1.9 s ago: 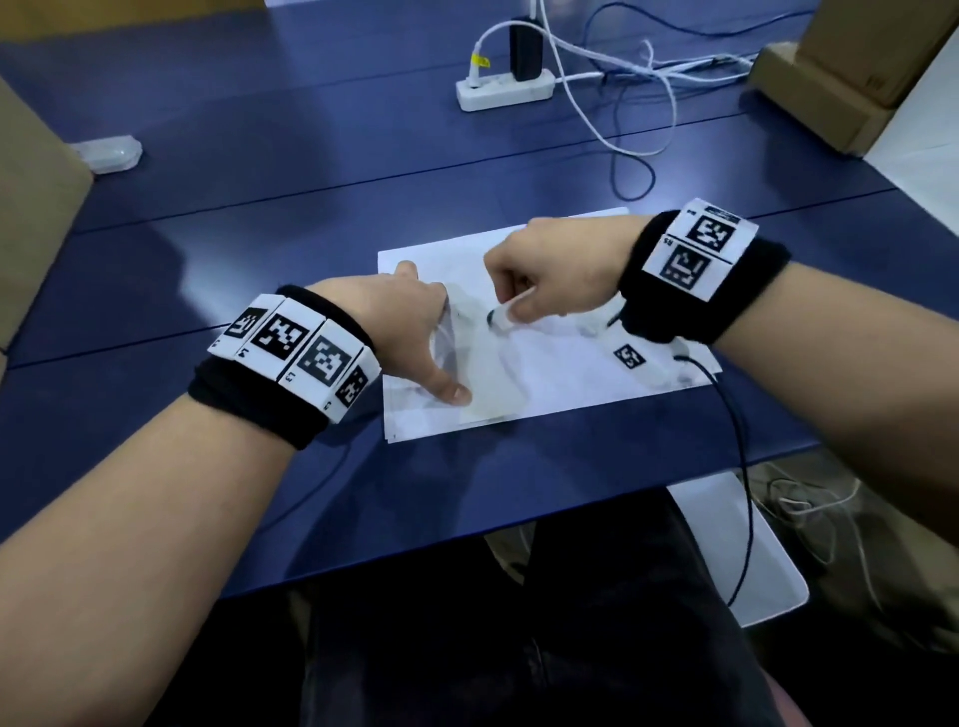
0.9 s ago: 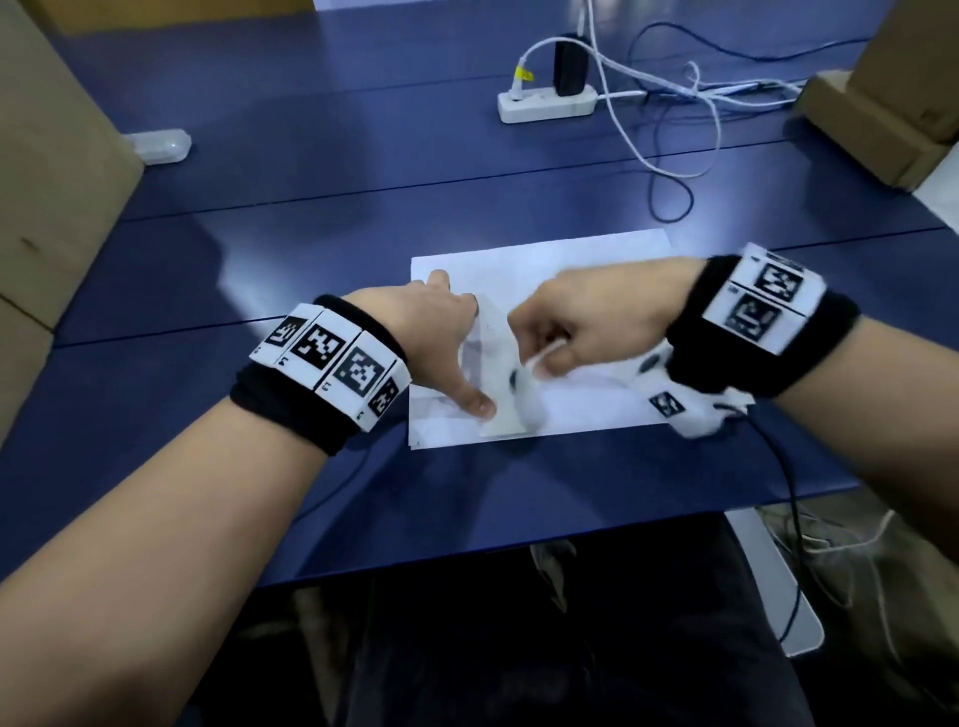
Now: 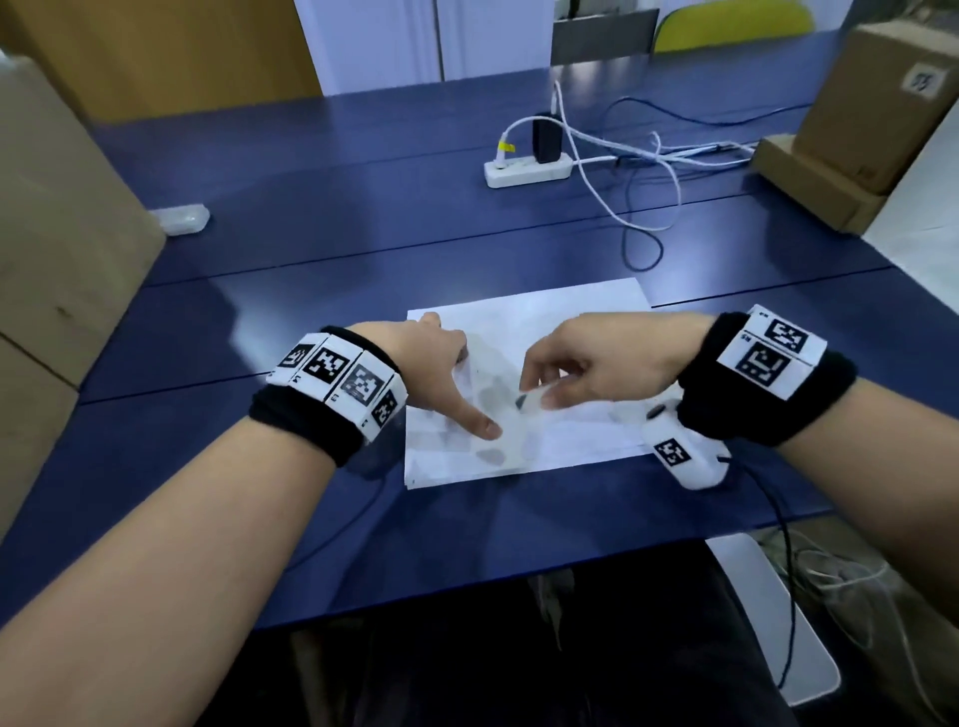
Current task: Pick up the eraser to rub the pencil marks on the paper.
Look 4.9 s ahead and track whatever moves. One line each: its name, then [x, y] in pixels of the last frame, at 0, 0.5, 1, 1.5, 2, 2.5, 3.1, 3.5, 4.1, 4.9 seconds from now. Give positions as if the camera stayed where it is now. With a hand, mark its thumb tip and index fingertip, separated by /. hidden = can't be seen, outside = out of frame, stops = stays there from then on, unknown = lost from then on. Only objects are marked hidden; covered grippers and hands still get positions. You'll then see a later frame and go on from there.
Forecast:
small white eraser: [530, 402] [560, 304] [542, 321] [545, 341] [537, 314] [537, 300] [557, 341] [556, 338] [553, 304] [553, 299]
left hand: [498, 441]/[455, 368] [540, 344]/[512, 306] [537, 359]/[502, 324] [539, 361]/[503, 329] [539, 358]/[506, 327] [537, 371]/[506, 323] [537, 374]/[503, 325] [536, 374]/[503, 324] [536, 373]/[503, 324] [534, 374]/[499, 334]
right hand: [538, 402]/[524, 399] [565, 299]/[574, 283] [547, 318]/[539, 316] [551, 335]/[544, 338] [538, 313]/[543, 312] [539, 297]/[541, 299] [555, 338]/[557, 335] [557, 335]/[561, 331] [553, 301]/[558, 301] [552, 295]/[560, 291]

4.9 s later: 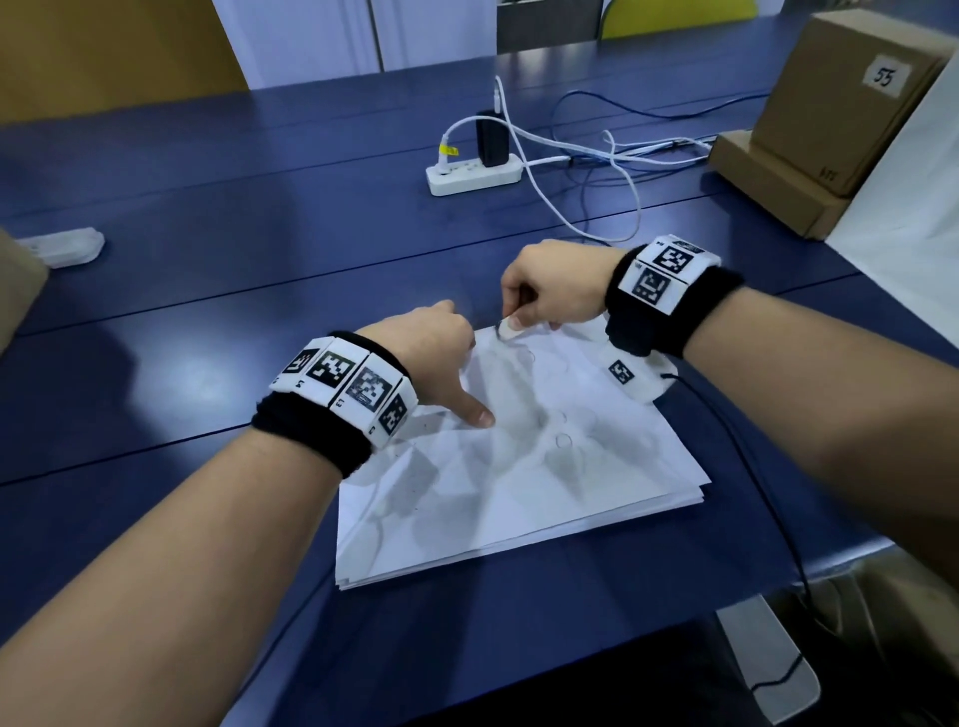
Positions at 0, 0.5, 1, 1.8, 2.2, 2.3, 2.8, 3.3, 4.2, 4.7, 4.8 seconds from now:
small white eraser: [508, 330] [516, 360] [532, 378] [535, 382] [535, 380] [521, 342] [519, 321] [523, 337] [534, 376] [538, 376] [523, 327]
left hand: [490, 423]/[450, 372] [491, 424]/[453, 367] [493, 424]/[455, 367] [496, 424]/[489, 347] [511, 406]/[488, 343] stops
right hand: [507, 325]/[515, 321] [521, 352]/[522, 350] [533, 373]/[533, 369] [537, 374]/[535, 372] [538, 371]/[536, 371] [523, 340]/[525, 338] [518, 316]/[522, 314] [523, 331]/[527, 328] [531, 362]/[533, 357] [539, 369]/[534, 366] [523, 330]/[527, 327]

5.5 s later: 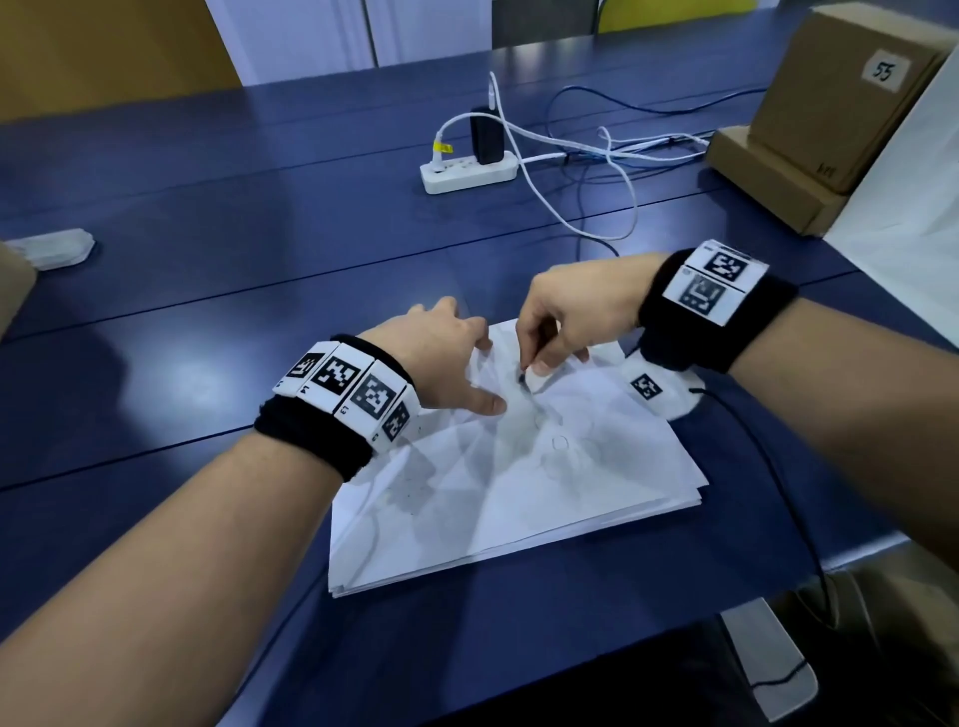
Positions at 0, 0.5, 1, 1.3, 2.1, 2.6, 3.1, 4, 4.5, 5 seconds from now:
small white eraser: [535, 379] [525, 349] [525, 327] [526, 334] [527, 330] [526, 320] [540, 358] [534, 339] [525, 291] [554, 368]
left hand: [507, 410]/[484, 344] [509, 408]/[491, 339] [507, 407]/[490, 338] [508, 410]/[491, 339] [509, 410]/[490, 339] [507, 409]/[492, 338] [505, 405]/[486, 344] [505, 406]/[488, 344] [506, 405]/[515, 334] [505, 406]/[513, 332]
right hand: [535, 374]/[530, 369] [531, 347]/[528, 344] [526, 323]/[529, 322] [528, 333]/[532, 330] [527, 326]/[531, 322] [525, 316]/[531, 314] [540, 348]/[540, 345] [533, 330]/[537, 325] [524, 290]/[527, 282] [553, 353]/[553, 353]

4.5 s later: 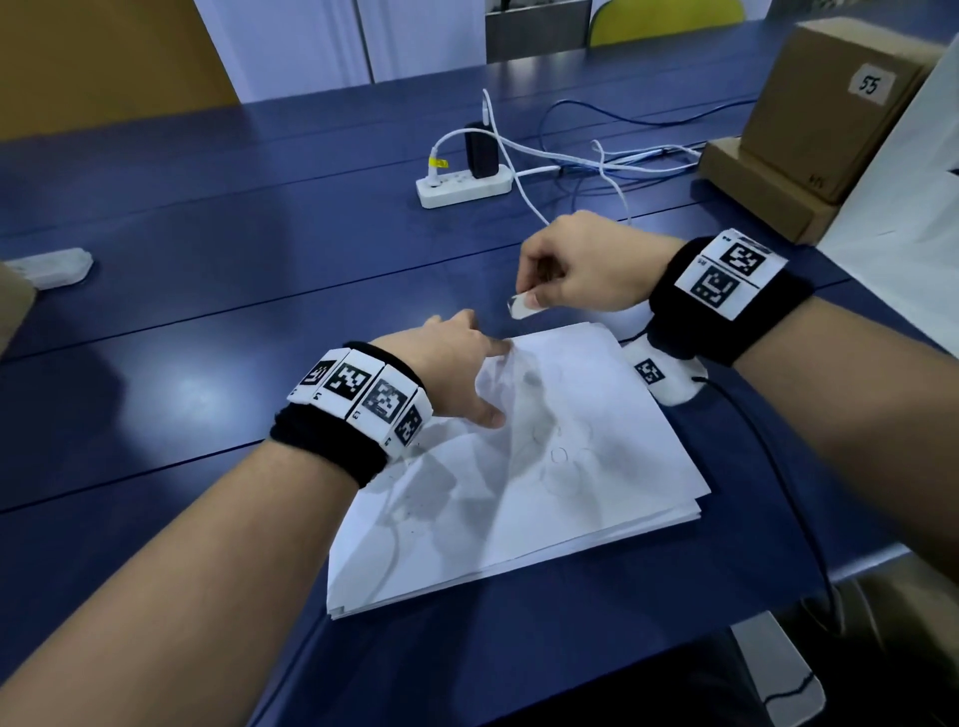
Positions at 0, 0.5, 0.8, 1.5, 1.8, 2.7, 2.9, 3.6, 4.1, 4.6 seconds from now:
small white eraser: [521, 306] [552, 382] [536, 328] [557, 399] [553, 394] [555, 381] [549, 350] [558, 345] [574, 388] [570, 383]
left hand: [504, 420]/[513, 347] [503, 421]/[510, 345] [522, 412]/[512, 347] [534, 424]/[524, 341] [535, 426]/[526, 345] [543, 433]/[521, 350] stops
right hand: [520, 305]/[524, 297] [550, 366]/[550, 366] [539, 321]/[543, 323] [560, 389]/[560, 389] [556, 375]/[556, 377] [559, 368]/[560, 371] [554, 342]/[557, 344] [564, 333]/[566, 338] [579, 368]/[581, 372] [576, 368]/[573, 374]

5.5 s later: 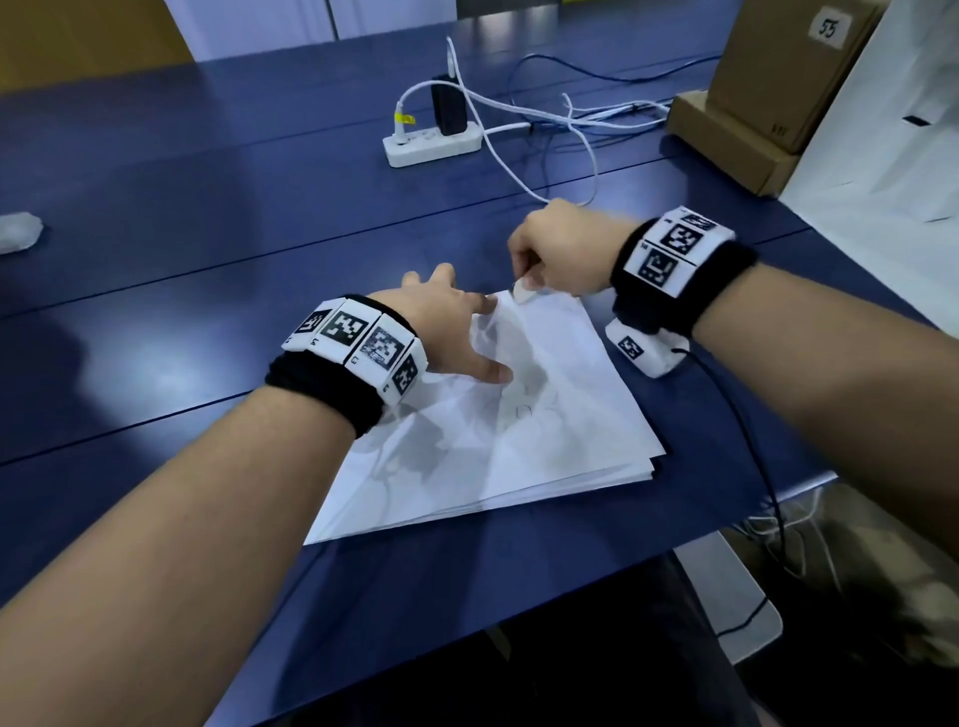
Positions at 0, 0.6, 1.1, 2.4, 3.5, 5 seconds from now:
small white eraser: [524, 291] [538, 346] [523, 318] [510, 383] [478, 390] [502, 367]
left hand: [514, 379]/[491, 305] [514, 380]/[491, 303] [514, 380]/[493, 302] [449, 466]/[452, 354] [450, 475]/[448, 371] [451, 473]/[470, 362]
right hand: [531, 285]/[529, 291] [543, 333]/[541, 336] [529, 309]/[525, 314] [515, 379]/[506, 370] [488, 380]/[475, 380] [506, 370]/[505, 365]

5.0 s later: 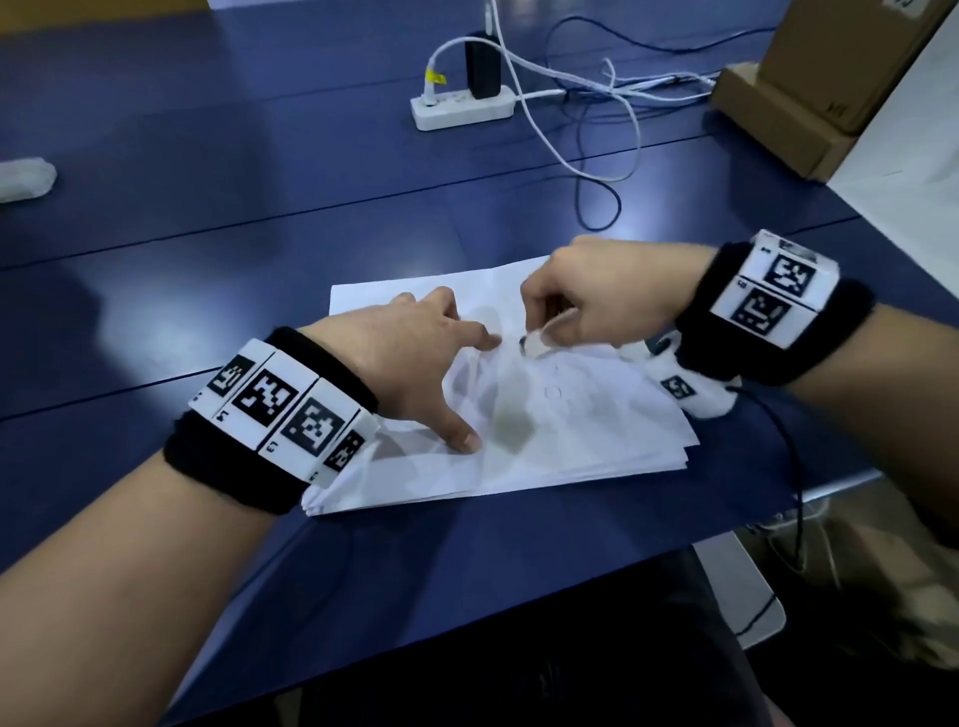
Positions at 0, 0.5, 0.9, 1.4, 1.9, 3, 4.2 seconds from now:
small white eraser: [535, 345] [537, 423] [546, 424] [539, 387] [546, 324] [550, 354] [559, 335]
left hand: [480, 450]/[500, 338] [510, 442]/[494, 345] [509, 441]/[495, 344] [510, 441]/[488, 350] [504, 441]/[484, 348] [506, 443]/[524, 333] [539, 444]/[520, 336]
right hand: [539, 348]/[539, 343] [549, 403]/[533, 405] [559, 408]/[545, 410] [543, 385]/[539, 382] [550, 321]/[542, 316] [560, 352]/[547, 353] [564, 335]/[553, 332]

